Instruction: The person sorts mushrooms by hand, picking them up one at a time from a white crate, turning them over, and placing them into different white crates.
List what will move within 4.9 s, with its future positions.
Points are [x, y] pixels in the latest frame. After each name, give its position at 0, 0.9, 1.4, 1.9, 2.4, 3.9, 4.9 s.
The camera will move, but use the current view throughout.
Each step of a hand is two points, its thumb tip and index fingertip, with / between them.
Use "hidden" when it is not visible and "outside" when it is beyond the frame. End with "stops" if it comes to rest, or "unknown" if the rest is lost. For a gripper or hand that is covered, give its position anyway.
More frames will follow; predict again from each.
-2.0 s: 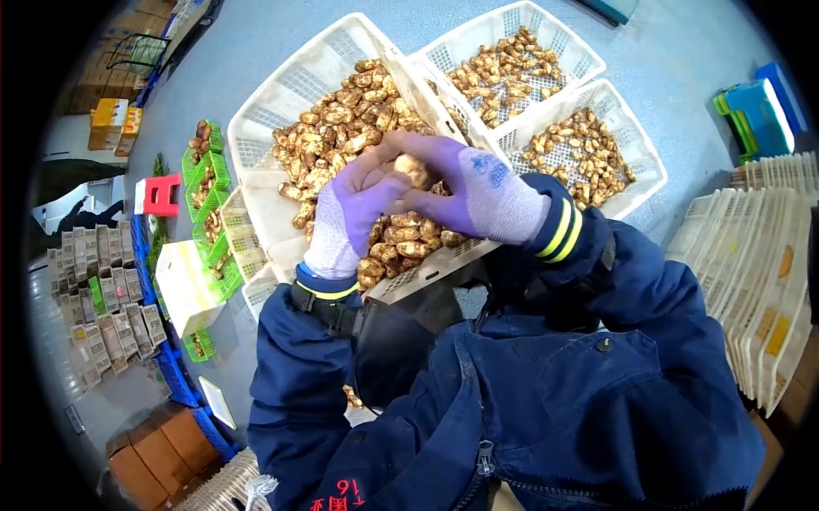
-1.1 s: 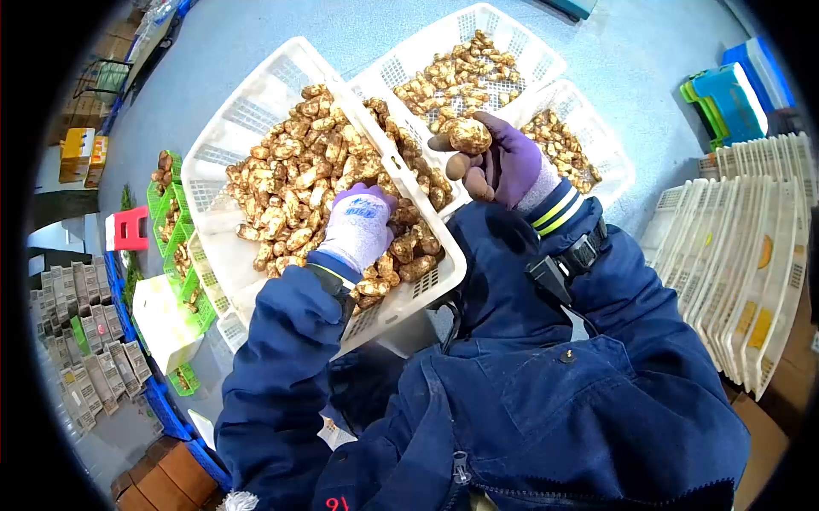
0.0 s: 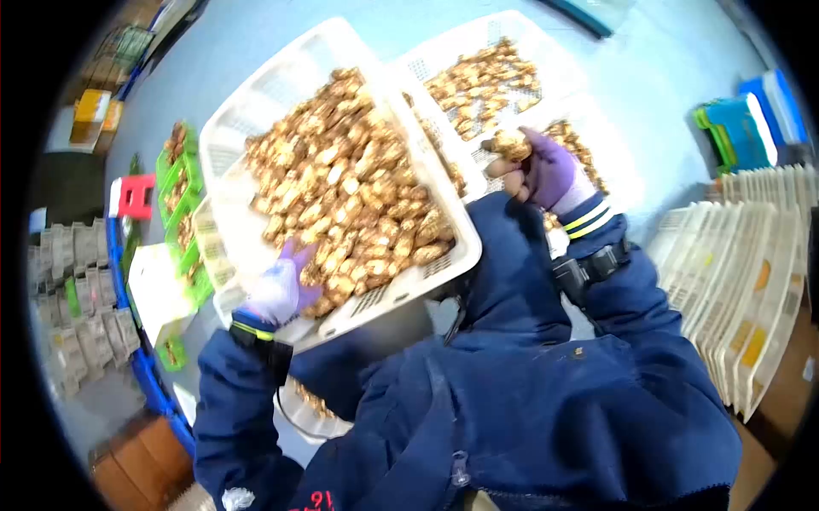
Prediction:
large white plastic crate of mushrooms: [340, 185] [340, 185] [340, 185] [326, 212] [323, 214] [323, 194] [317, 186]
left hand: [313, 292]/[309, 246] [322, 249]/[314, 239] [291, 269]/[289, 248] [311, 182]/[314, 162] [293, 232]/[291, 207] [329, 240]/[335, 229] [267, 173]/[259, 161]
right hand: [530, 128]/[489, 144] [421, 195]/[402, 180] [407, 245]/[389, 229] [402, 253]/[385, 237] [408, 255]/[386, 235] [410, 236]/[383, 200] [400, 228]/[375, 205]

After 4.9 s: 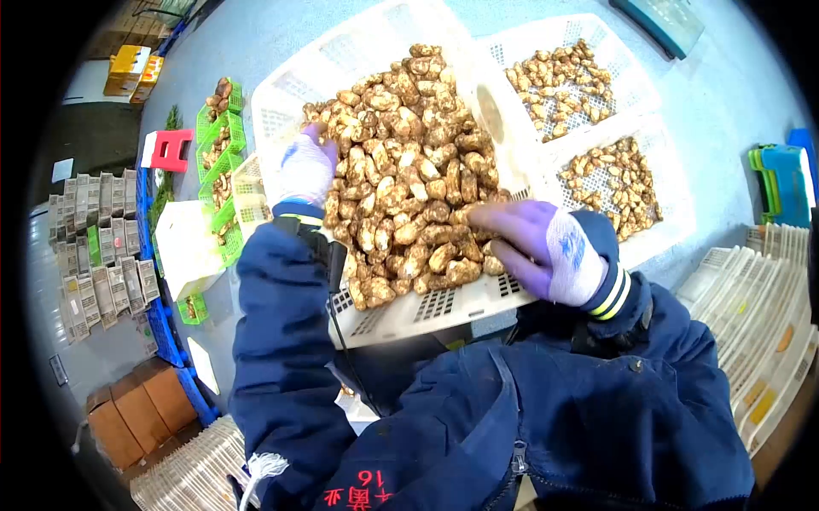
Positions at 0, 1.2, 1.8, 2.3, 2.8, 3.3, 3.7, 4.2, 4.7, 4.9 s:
small tan mushroom: hidden hidden hidden hidden hidden [283, 188] [317, 188] [376, 189] [460, 196] [528, 82]
small pale mushroom: hidden hidden hidden hidden hidden [272, 208] [297, 216] [338, 230] [389, 248] [390, 241]
left hand: [332, 147]/[323, 132] [350, 193]/[349, 152] [345, 156]/[342, 148] [371, 177]/[355, 160] [387, 212]/[377, 207] [262, 166]/[272, 149] [350, 159]/[328, 141] [359, 143]/[354, 125] [357, 184]/[409, 175] [369, 196]/[396, 169]
right hand: [502, 249]/[479, 218] [497, 250]/[474, 216] [497, 251]/[475, 218] [499, 250]/[476, 216] [500, 251]/[477, 219] [498, 249]/[474, 217] [499, 251]/[477, 220] [499, 248]/[479, 216] [478, 205]/[463, 190] [554, 97]/[516, 101]

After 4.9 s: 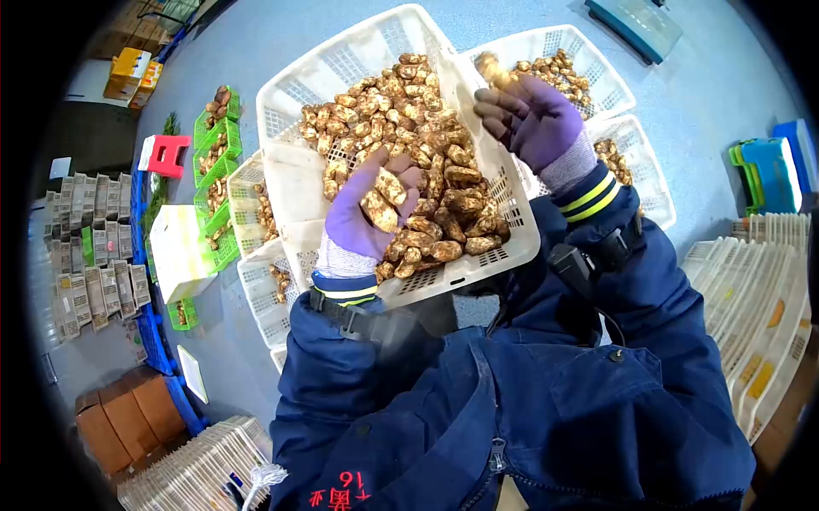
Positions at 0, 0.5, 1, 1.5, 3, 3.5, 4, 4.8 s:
large white plastic crate of mushrooms: [390, 158] [390, 158] [390, 158] [390, 158] [400, 170] [396, 177] [403, 168] [401, 176]
long pale mushroom: [390, 187] [417, 172] [430, 173] hidden hidden hidden hidden hidden
small pale mushroom: [379, 211] [391, 215] [381, 197] [404, 191] hidden hidden hidden hidden
left hand: [361, 167]/[385, 151] [365, 182]/[385, 156] [355, 199]/[368, 167] [322, 182]/[390, 184] [303, 243]/[300, 227] [291, 200]/[290, 183] [374, 149]/[347, 148] [389, 160]/[374, 148]
right hand: [517, 83]/[486, 90] [434, 179]/[430, 174] [445, 183]/[446, 182] [415, 200]/[405, 175] [526, 188]/[522, 179] [515, 189]/[516, 167] [515, 196]/[516, 170] [511, 196]/[515, 173]

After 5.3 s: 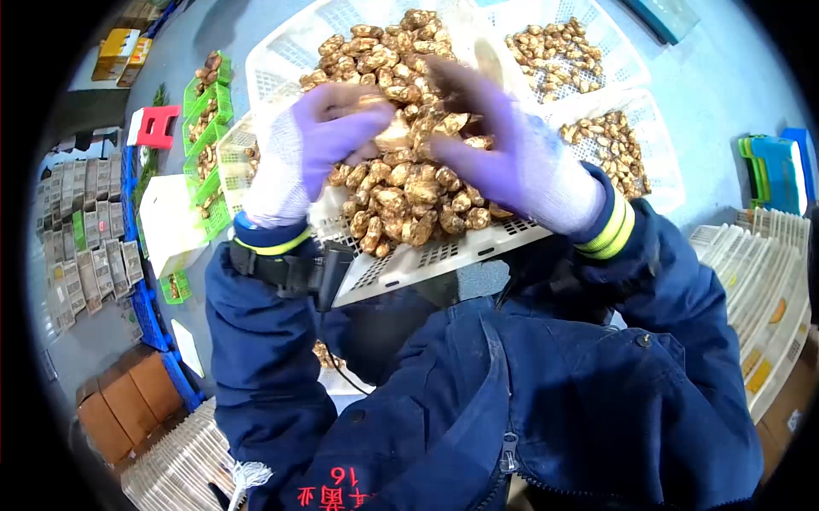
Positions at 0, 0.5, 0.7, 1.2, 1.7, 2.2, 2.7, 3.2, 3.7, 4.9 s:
oblong brown mushroom: [388, 128] [543, 133] [542, 141] [532, 139] [510, 148] [504, 122] hidden hidden hidden hidden
pale-stemmed mushroom: hidden hidden hidden hidden [376, 171] [377, 170] [398, 172] [422, 176] [396, 202] hidden
left hand: [383, 101]/[378, 100] [421, 209]/[414, 164] [407, 159]/[398, 141] [396, 181]/[406, 157] [361, 174]/[380, 143] [353, 183]/[385, 138] [346, 166]/[405, 180] [393, 182]/[399, 154] [386, 194]/[385, 161] [383, 235]/[383, 216]
right hand: [444, 142]/[439, 64] [522, 131]/[511, 137] [515, 140]/[502, 142] [510, 140]/[489, 135] [522, 166]/[480, 125] [517, 126]/[485, 116] [430, 209]/[379, 180] [433, 214]/[421, 141] [427, 231]/[407, 152] [514, 162]/[504, 128]

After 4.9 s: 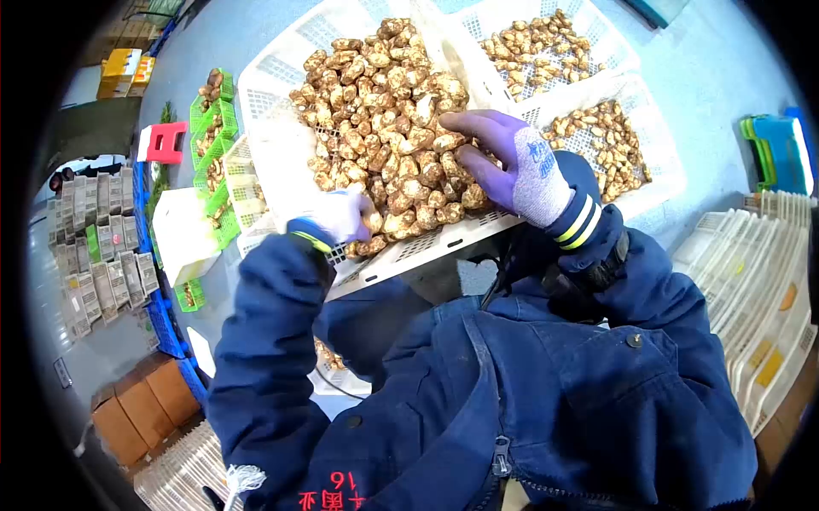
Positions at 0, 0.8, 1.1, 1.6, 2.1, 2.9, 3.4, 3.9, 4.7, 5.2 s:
large white plastic crate of mushrooms: [384, 143] [384, 143] [384, 143] [384, 143] [384, 143] [389, 131] [391, 126] [385, 126] [389, 122] [397, 110]
thick mottled brown mushroom: [372, 222] [397, 190] [403, 174] hidden hidden hidden hidden hidden hidden hidden
small brown mushroom: hidden hidden hidden hidden hidden hidden hidden hidden [328, 118] [348, 130]
left hand: [366, 234]/[368, 216] [347, 175]/[363, 172] [368, 185]/[391, 158] [329, 189]/[326, 161] [421, 208]/[419, 170] [381, 181]/[380, 161] [408, 163]/[419, 143] [353, 138]/[359, 112] [310, 107]/[328, 89] [415, 125]/[395, 115]
right hand: [466, 152]/[452, 122] [393, 214]/[384, 172] [399, 197]/[395, 157] [513, 119]/[505, 83] [477, 154]/[461, 123] [494, 140]/[480, 108] [490, 141]/[478, 108] [494, 139]/[483, 106] stops

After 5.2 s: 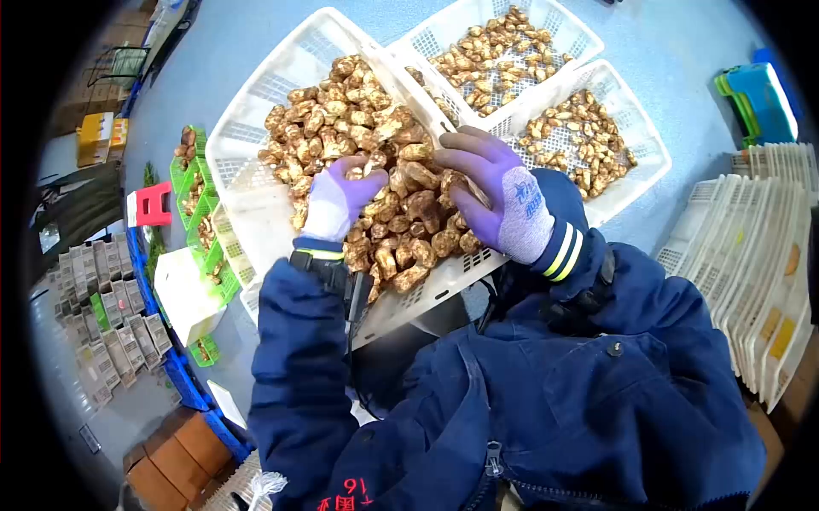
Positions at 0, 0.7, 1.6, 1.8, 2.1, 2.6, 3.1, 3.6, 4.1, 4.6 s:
large white plastic crate of mushrooms: [356, 178] [330, 210] [312, 214] [313, 213] [343, 199] [351, 182] [346, 182] stops
small brown mushroom: [314, 204] [356, 240] [280, 404] hidden hidden hidden hidden hidden hidden hidden
plump pale mushroom: hidden [334, 276] [215, 370] [202, 381] [232, 214] [260, 226] [288, 237] [314, 248] [296, 303] [298, 281]
mottled tan mushroom: hidden hidden hidden hidden hidden hidden [346, 151] [317, 207] [354, 262] [363, 269]
left hand: [382, 176]/[362, 165] [365, 256]/[328, 222] [285, 398]/[278, 396] [203, 373]/[189, 360] [248, 206]/[244, 176] [340, 218]/[349, 196] [348, 156]/[345, 134] [291, 218]/[300, 186] [285, 280]/[279, 243] [241, 282]/[278, 237]
right hand: [459, 189]/[443, 155] [384, 245]/[352, 213] [434, 214]/[404, 191] [440, 204]/[410, 179] [460, 186]/[444, 141] [464, 182]/[446, 139] unknown

